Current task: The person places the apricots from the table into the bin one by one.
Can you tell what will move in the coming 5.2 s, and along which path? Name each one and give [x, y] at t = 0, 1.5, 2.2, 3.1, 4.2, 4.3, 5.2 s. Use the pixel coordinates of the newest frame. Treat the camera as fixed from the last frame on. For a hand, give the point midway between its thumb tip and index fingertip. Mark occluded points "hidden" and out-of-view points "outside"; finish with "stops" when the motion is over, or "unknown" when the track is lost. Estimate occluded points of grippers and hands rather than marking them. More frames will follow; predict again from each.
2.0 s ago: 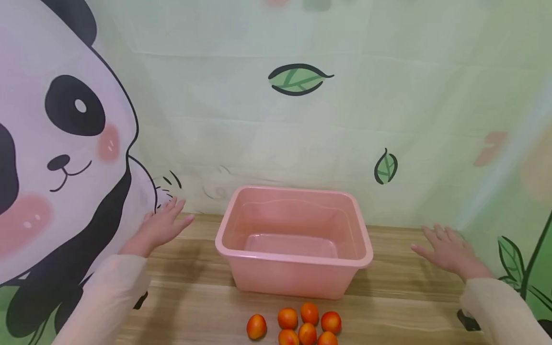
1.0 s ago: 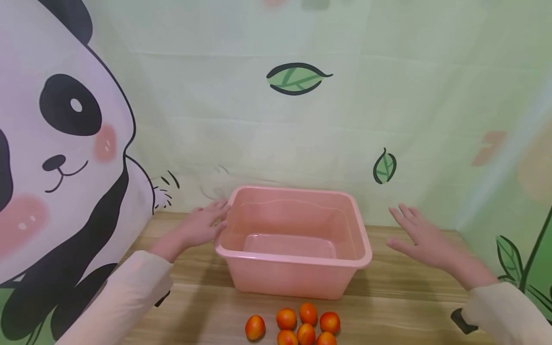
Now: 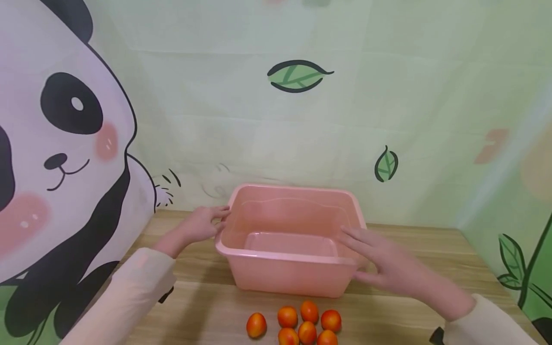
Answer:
orange-red apricot: [331, 321] [331, 321] [332, 320] [336, 315] [320, 257] [318, 250] [304, 211]
right hand: [332, 249] [323, 308] [320, 310] [326, 307] [313, 254] [310, 248] [298, 213]

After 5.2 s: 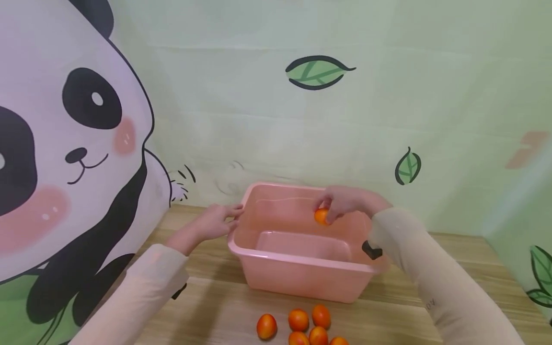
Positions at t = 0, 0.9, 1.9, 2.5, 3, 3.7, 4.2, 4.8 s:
orange-red apricot: [323, 217] [319, 230] [326, 256] stops
right hand: [312, 214] [313, 226] [317, 219] [327, 221] [334, 253] [334, 307] [333, 333] [318, 335]

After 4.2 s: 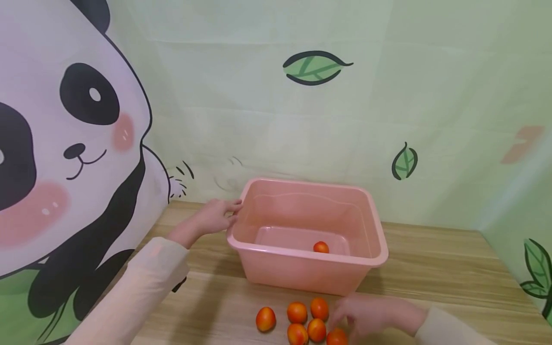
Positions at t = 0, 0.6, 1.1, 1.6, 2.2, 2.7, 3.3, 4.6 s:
orange-red apricot: [337, 337] [340, 339] [343, 340] [341, 336] [340, 314] [335, 283] [327, 241] [318, 207]
right hand: [331, 325] [316, 327] outside [324, 339] [328, 306] [325, 279] [318, 239] [309, 207]

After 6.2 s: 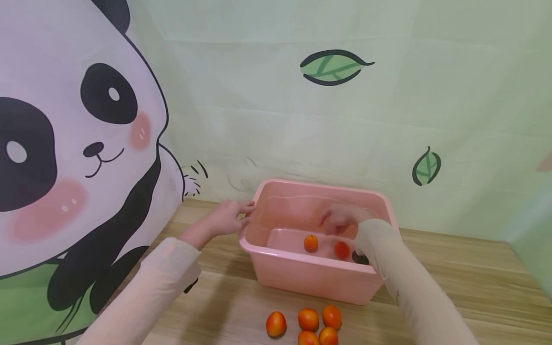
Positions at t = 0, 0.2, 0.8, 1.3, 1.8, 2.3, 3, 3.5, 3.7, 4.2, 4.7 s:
right hand: [318, 219] [319, 216] [330, 217] [338, 226] [333, 250] [330, 269] [325, 311] [327, 313] stops

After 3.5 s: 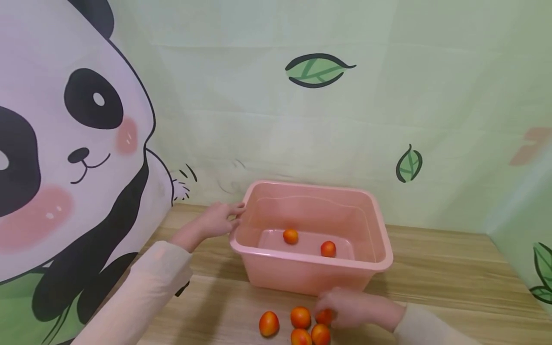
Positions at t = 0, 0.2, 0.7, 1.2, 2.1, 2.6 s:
orange-red apricot: [324, 314] [325, 314] [328, 319] [331, 315] [333, 300] [333, 289]
right hand: [318, 310] [321, 310] [319, 311] [321, 307] [324, 293] [325, 284]

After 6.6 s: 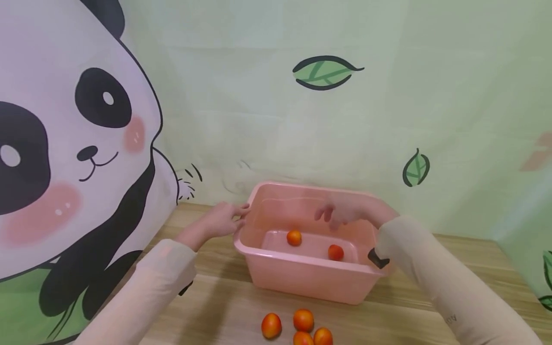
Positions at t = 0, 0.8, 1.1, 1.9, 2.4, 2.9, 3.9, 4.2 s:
orange-red apricot: [323, 337] [323, 337] [323, 337] [323, 337] [323, 337] [326, 341] [333, 327] [333, 310]
right hand: [316, 218] [322, 253] [323, 273] [315, 312] [312, 317] [315, 332] [322, 316] [325, 301]

